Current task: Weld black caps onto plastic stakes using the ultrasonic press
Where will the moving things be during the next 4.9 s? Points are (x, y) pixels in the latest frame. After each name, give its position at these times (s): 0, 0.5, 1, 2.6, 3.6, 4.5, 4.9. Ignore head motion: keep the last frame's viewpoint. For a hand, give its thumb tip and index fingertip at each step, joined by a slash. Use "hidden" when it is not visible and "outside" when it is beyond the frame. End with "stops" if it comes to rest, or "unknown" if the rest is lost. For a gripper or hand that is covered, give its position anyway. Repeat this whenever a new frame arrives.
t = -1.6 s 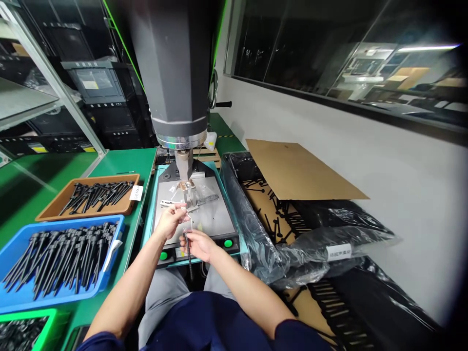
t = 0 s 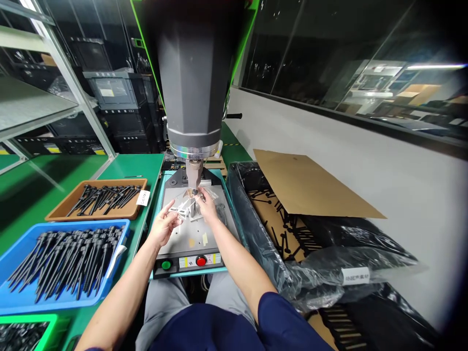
clear plastic film: (187, 204) (194, 204) (200, 204) stops
left hand: (178, 213)/(174, 200) (182, 217)/(176, 203) (183, 212)/(176, 199) (161, 200)/(156, 196) (193, 205)/(192, 194) (187, 212)/(183, 197) (162, 261)/(152, 244)
right hand: (197, 196)/(198, 189) (241, 208)/(226, 208) (224, 210)/(227, 207) (232, 210)/(233, 207) (196, 200)/(196, 187) (225, 223)/(223, 212) (236, 256)/(242, 241)

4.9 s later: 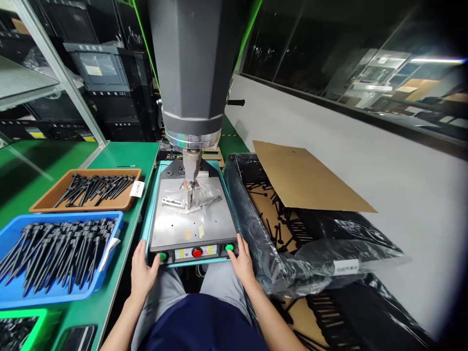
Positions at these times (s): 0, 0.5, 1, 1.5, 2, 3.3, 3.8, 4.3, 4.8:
black plastic stake with cap: (191, 193) (191, 193) (191, 193) (191, 193) (191, 193) (191, 207) (190, 263) (192, 231) (168, 236)
clear plastic film: (197, 195) (197, 195) (197, 195) (197, 195) (195, 202) (184, 194) (192, 203) (200, 198) (200, 198)
left hand: (158, 254)/(146, 238) (158, 257)/(151, 241) (163, 230)/(158, 220) (180, 210)/(176, 205) (183, 216)/(182, 207) (176, 199)/(174, 184) (171, 210)/(169, 200) (162, 226)/(158, 219) (172, 243)/(172, 241)
right hand: (232, 248)/(238, 233) (232, 248)/(238, 234) (231, 248)/(237, 234) (232, 248)/(237, 235) (185, 231)/(185, 219) (193, 192)/(193, 188) (183, 237)/(183, 239) (187, 234)/(188, 220) (186, 233)/(191, 215)

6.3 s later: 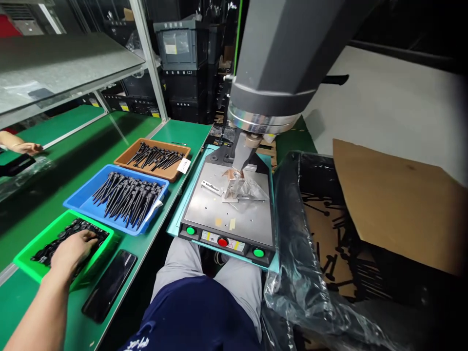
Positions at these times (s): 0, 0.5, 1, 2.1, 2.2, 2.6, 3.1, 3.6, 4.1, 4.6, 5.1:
black plastic stake: hidden hidden outside (237, 241) (235, 242) (236, 241) (232, 238) (232, 238) (229, 244) (242, 259) (217, 236)
small black cap: hidden hidden (179, 202) (220, 217) (220, 216) (220, 215) (220, 217) (220, 218) (221, 214) (240, 232) (214, 213)
left hand: (100, 239)/(97, 239) (90, 234)/(87, 233) (178, 208)/(176, 200) (218, 217)/(222, 211) (218, 217)/(221, 212) (218, 216)/(220, 211) (217, 218)/(218, 212) (217, 220)/(219, 215) (222, 222)/(223, 213) (219, 205)/(215, 194) (225, 191)/(219, 191)

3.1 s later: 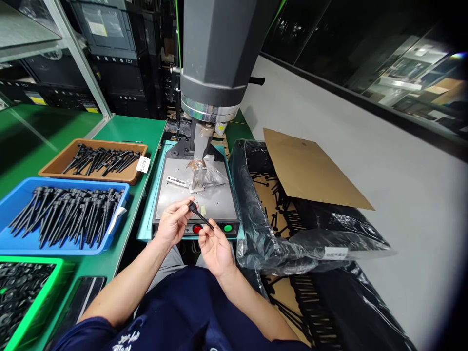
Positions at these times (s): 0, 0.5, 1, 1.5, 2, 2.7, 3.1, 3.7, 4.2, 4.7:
black plastic stake: (205, 220) (205, 220) (206, 227) (221, 237) (195, 226) (206, 173) (199, 165) (199, 170) (197, 173) (197, 173)
small black cap: (191, 206) (191, 207) (191, 204) (210, 216) (184, 206) hidden hidden hidden hidden hidden
clear plastic film: (205, 176) (205, 176) (205, 176) (205, 176) (205, 177) (194, 175) (192, 174) (191, 176) (194, 175) (200, 177)
left hand: (188, 207)/(188, 202) (189, 209)/(190, 204) (193, 210)/(193, 202) (188, 196)/(182, 187) (190, 182)/(185, 183) (190, 183)/(187, 183) (190, 179)/(187, 180) (192, 180)/(190, 182) (193, 182)/(191, 183) (194, 184)/(190, 184)
right hand: (212, 227)/(211, 221) (214, 230)/(212, 223) (218, 233)/(207, 225) (213, 214)/(208, 213) (183, 204)/(182, 204) (201, 172)/(202, 166) (196, 164)/(198, 160) (206, 162)/(202, 157) (208, 168)/(206, 164) (211, 194)/(207, 189)

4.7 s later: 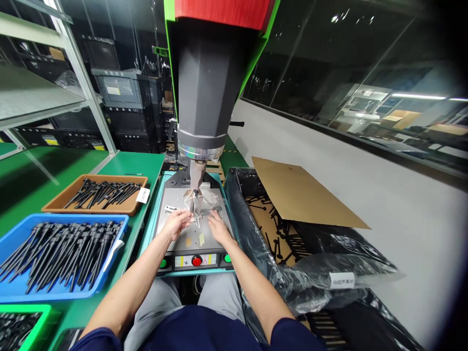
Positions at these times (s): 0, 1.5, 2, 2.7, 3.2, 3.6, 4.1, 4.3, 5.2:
black plastic stake: (195, 201) (195, 201) (195, 201) (195, 201) (195, 201) (194, 201) (197, 207) (195, 222) (182, 242)
small black cap: hidden hidden hidden hidden hidden hidden hidden (200, 208) (183, 241)
clear plastic film: (197, 205) (201, 205) (201, 205) (198, 207) (193, 207) (189, 208) (187, 200) (191, 204) (202, 205)
left hand: (192, 213)/(188, 212) (160, 261)/(153, 249) (162, 244)/(154, 235) (191, 219)/(189, 216) (192, 217)/(190, 215) (191, 213)/(190, 209) (184, 207)/(182, 199) (182, 212)/(180, 205) (187, 255)/(184, 246)
right hand: (209, 222)/(205, 217) (231, 258)/(235, 241) (229, 257)/(236, 240) (203, 241)/(201, 236) (195, 210)/(195, 205) (195, 196)/(196, 189) (193, 194)/(196, 192) (194, 208)/(198, 206) (177, 247)/(184, 239)

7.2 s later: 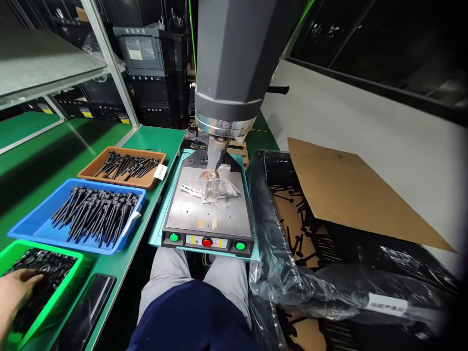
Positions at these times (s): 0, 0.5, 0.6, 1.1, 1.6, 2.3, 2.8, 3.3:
black plastic stake: hidden hidden hidden (244, 273) (201, 240) (200, 241) (201, 243) (225, 269)
small black cap: hidden hidden hidden (167, 205) (190, 218) (189, 220) (198, 223) (221, 242)

